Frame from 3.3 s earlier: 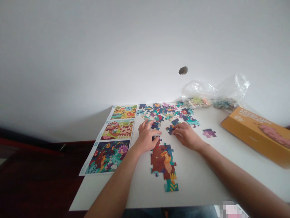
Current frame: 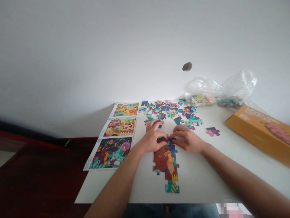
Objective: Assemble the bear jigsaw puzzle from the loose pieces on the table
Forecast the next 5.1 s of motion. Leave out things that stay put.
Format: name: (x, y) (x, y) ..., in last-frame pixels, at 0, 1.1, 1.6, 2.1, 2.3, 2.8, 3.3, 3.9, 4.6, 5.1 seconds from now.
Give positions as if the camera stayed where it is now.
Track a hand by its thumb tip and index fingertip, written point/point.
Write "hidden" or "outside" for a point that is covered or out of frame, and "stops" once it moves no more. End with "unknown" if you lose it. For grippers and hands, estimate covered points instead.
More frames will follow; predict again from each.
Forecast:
assembled bear puzzle section: (166, 162) (166, 162) (166, 162) (166, 162) (167, 161) (171, 159) stops
right hand: (174, 141)/(170, 139) (183, 132)/(179, 124) (175, 144)/(172, 146) (178, 140)/(172, 140) (178, 139)/(175, 138) (179, 137)/(177, 137) stops

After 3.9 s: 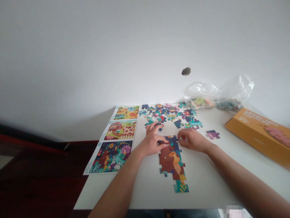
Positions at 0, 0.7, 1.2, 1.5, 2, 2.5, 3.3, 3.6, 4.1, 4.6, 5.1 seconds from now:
left hand: (165, 145)/(168, 144) (165, 144)/(168, 143) (165, 144)/(167, 144) (165, 144)/(167, 144) (165, 144)/(167, 144) (163, 141)/(165, 142) (152, 131)/(155, 123) (151, 130)/(154, 124) (152, 129)/(152, 122) (154, 130)/(154, 124) (154, 129)/(159, 122)
right hand: (181, 140)/(179, 140) (181, 141)/(179, 140) (181, 141)/(179, 141) (181, 141)/(180, 141) (181, 140)/(179, 141) (181, 140)/(180, 141) (180, 139)/(179, 141) (180, 139)/(180, 141) (180, 139)/(181, 141) (180, 136)/(179, 137) (185, 129)/(183, 123)

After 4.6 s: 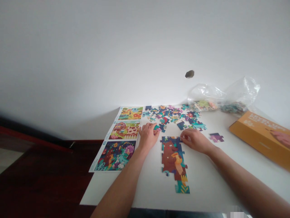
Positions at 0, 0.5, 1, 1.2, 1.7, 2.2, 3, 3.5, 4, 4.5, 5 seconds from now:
teal and pink puzzle piece: (156, 128) (158, 128) (158, 128) (158, 128) (158, 128) (157, 127) (156, 127) (157, 126) (169, 129) (172, 132) (172, 132)
left hand: (157, 131)/(157, 125) (157, 130)/(162, 123) (157, 130)/(161, 126) (156, 130)/(160, 125) (157, 129)/(160, 125) (157, 129)/(160, 125) (157, 127)/(158, 127) (156, 128)/(160, 128) (165, 132)/(166, 131) (171, 138)/(170, 133) (171, 139)/(170, 132)
right hand: (183, 138)/(182, 139) (188, 131)/(186, 124) (189, 130)/(185, 128) (189, 130)/(185, 128) (189, 130)/(185, 128) (189, 130)/(185, 128) (190, 131)/(185, 125) (189, 130)/(184, 125) (178, 136)/(177, 129) (178, 134)/(178, 138) (179, 134)/(178, 138)

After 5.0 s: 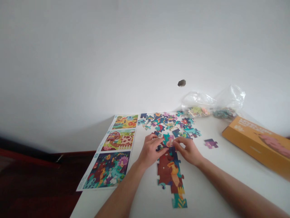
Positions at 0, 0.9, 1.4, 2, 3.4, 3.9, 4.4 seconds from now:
left hand: (167, 148)/(166, 140) (167, 147)/(166, 144) (167, 146)/(165, 144) (166, 146)/(162, 130) (166, 147)/(164, 135) stops

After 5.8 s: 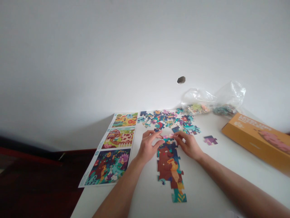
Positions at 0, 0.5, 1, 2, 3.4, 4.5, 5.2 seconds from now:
teal and pink puzzle piece: (167, 138) (167, 139) (166, 139) (164, 142) (165, 139) (165, 139) (155, 133)
left hand: (163, 141)/(163, 132) (162, 140)/(164, 134) (161, 139)/(164, 133) (160, 138)/(161, 137) (163, 145)/(164, 134) (163, 144)/(164, 132) (154, 138)/(154, 131)
right hand: (175, 137)/(174, 138) (174, 137)/(173, 139) (173, 139)/(173, 141) (170, 148)/(175, 151) (170, 144)/(171, 145) (171, 145)/(168, 141) (175, 140)/(172, 139)

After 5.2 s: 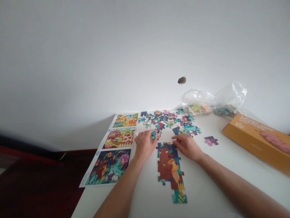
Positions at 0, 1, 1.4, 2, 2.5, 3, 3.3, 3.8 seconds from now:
teal and pink puzzle piece: (156, 134) (154, 134) (153, 134) (152, 131) (157, 132) (170, 136) (170, 137) (169, 141)
left hand: (154, 138)/(154, 132) (154, 138)/(154, 132) (153, 137)/(152, 132) (151, 133)/(151, 131) (152, 133)/(155, 130) (163, 143)/(165, 130) (157, 139)/(158, 129) (166, 145)/(168, 135)
right hand: (175, 141)/(172, 139) (175, 141)/(172, 141) (176, 140)/(173, 140) (187, 131)/(185, 127) (177, 140)/(174, 138) (176, 135)/(175, 131) (176, 136)/(175, 133) (174, 139)/(172, 138)

